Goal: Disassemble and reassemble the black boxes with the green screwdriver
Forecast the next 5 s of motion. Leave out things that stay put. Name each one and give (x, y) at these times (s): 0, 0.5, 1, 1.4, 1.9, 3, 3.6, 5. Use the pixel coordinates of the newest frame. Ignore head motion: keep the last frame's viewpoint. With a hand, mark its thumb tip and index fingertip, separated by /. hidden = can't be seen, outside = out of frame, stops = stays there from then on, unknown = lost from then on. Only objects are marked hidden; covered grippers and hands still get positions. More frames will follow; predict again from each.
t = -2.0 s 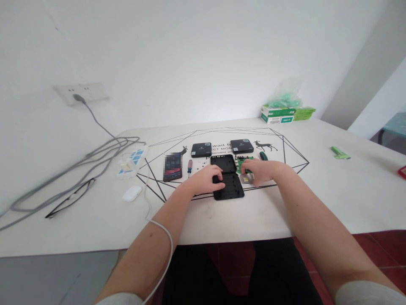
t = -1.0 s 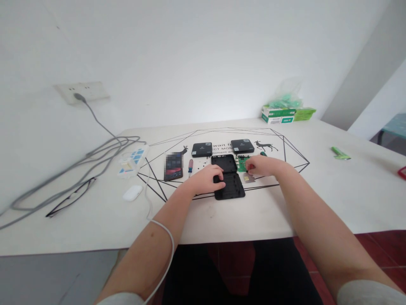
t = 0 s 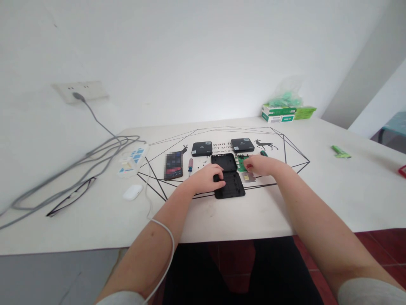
green circuit board: (242, 164) (242, 163) (242, 164) (242, 159) (240, 149) (219, 162) (223, 161) (223, 162)
left hand: (224, 184)/(222, 182) (224, 184)/(222, 182) (224, 184)/(222, 182) (224, 184)/(222, 182) (224, 179)/(221, 180) (219, 168)/(214, 169) (218, 168)/(214, 169) (217, 168)/(212, 175)
right hand: (252, 169)/(250, 173) (252, 171)/(249, 174) (251, 170)/(249, 173) (250, 162)/(247, 164) (247, 152)/(245, 155) (226, 165)/(222, 167) (232, 167)/(239, 169) (231, 164)/(239, 170)

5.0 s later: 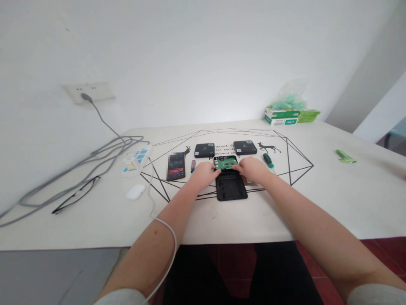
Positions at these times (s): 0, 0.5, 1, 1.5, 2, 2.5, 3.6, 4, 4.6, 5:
metal plate with yellow pad: (249, 181) (249, 181) (249, 181) (249, 181) (249, 181) (249, 181) (251, 180) (248, 178) (247, 173) (230, 184)
left hand: (220, 170)/(215, 176) (219, 169)/(215, 174) (219, 170)/(216, 174) (218, 171)/(216, 169) (217, 171)/(217, 168) (218, 170)/(218, 170) (221, 172)/(219, 162) (205, 163)/(207, 162) (213, 174)/(210, 181) (215, 179)/(213, 181)
right hand: (233, 166)/(242, 172) (233, 166)/(241, 170) (235, 168)/(241, 172) (236, 169)/(239, 168) (237, 170)/(237, 171) (237, 170)/(237, 171) (252, 189)/(252, 177) (253, 187)/(250, 174) (250, 182)/(248, 170) (236, 194)/(235, 182)

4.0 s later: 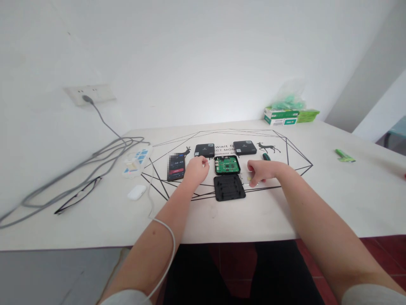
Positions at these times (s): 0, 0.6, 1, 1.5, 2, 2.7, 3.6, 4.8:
metal plate with yellow pad: (247, 178) (247, 173) (230, 183) (228, 186) stops
green and black screwdriver: (267, 158) (267, 158) (267, 158) (267, 158) (267, 158) (265, 156) (226, 160) (227, 161)
left hand: (205, 163)/(207, 162) (213, 174)/(210, 181) (215, 179)/(213, 181) (215, 178)/(212, 181) (216, 179)/(212, 182) (198, 166)/(202, 164) (200, 168)/(205, 166) (200, 169)/(202, 167)
right hand: (253, 187)/(249, 174) (250, 182)/(248, 170) (235, 193)/(234, 182) (232, 196)/(230, 185) (231, 195)/(230, 185) (261, 159)/(267, 155) (230, 163)/(232, 156) (230, 165)/(231, 158)

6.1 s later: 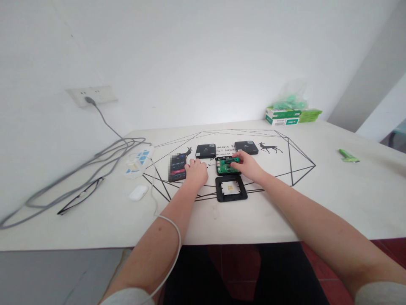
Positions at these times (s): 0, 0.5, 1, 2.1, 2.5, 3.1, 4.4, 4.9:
green and black screwdriver: (230, 161) (231, 160) (233, 156) (240, 150) (240, 150) (239, 151) (234, 157) (229, 160)
left hand: (202, 170)/(204, 168) (202, 170)/(204, 168) (214, 169)/(214, 164) (217, 159)/(220, 161) (217, 161)/(219, 162) (222, 164)/(219, 164) (219, 196)/(219, 167) (220, 196)/(221, 169)
right hand: (231, 164)/(232, 158) (232, 163)/(233, 158) (234, 154)/(238, 151) (246, 143)/(249, 148) (245, 143)/(249, 148) (244, 143)/(246, 146) (237, 149)/(238, 143) (228, 157)/(229, 147)

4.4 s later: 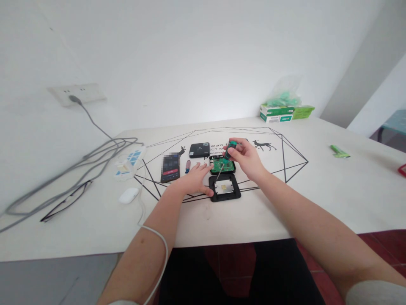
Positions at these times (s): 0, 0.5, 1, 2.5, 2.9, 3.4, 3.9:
green and black screwdriver: (226, 156) (222, 159) (220, 159) (227, 154) (227, 153) (231, 153) (215, 162)
left hand: (213, 196)/(213, 166) (214, 196)/(215, 168) (215, 196)/(215, 169) (218, 180)/(217, 181) (218, 180)/(217, 181) (219, 175)/(216, 178) (219, 184)/(218, 184)
right hand: (228, 148)/(230, 141) (220, 157)/(221, 146) (216, 158)/(216, 147) (226, 150)/(230, 139) (226, 150)/(231, 138) (228, 148)/(239, 141) (214, 166)/(210, 149)

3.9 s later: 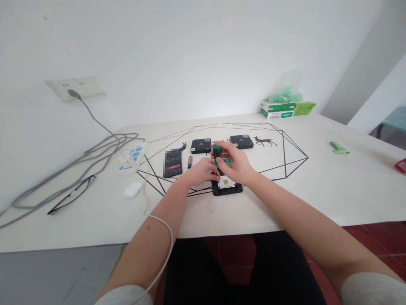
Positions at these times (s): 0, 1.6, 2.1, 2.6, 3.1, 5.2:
left hand: (220, 179)/(219, 179) (214, 168)/(219, 155) (213, 178)/(209, 156) (214, 185)/(209, 163) (216, 186)/(211, 163) (215, 185)/(213, 163)
right hand: (217, 161)/(213, 145) (215, 153)/(215, 141) (214, 152)/(217, 145) (221, 148)/(219, 142) (226, 146)/(219, 143) (213, 153)/(221, 144)

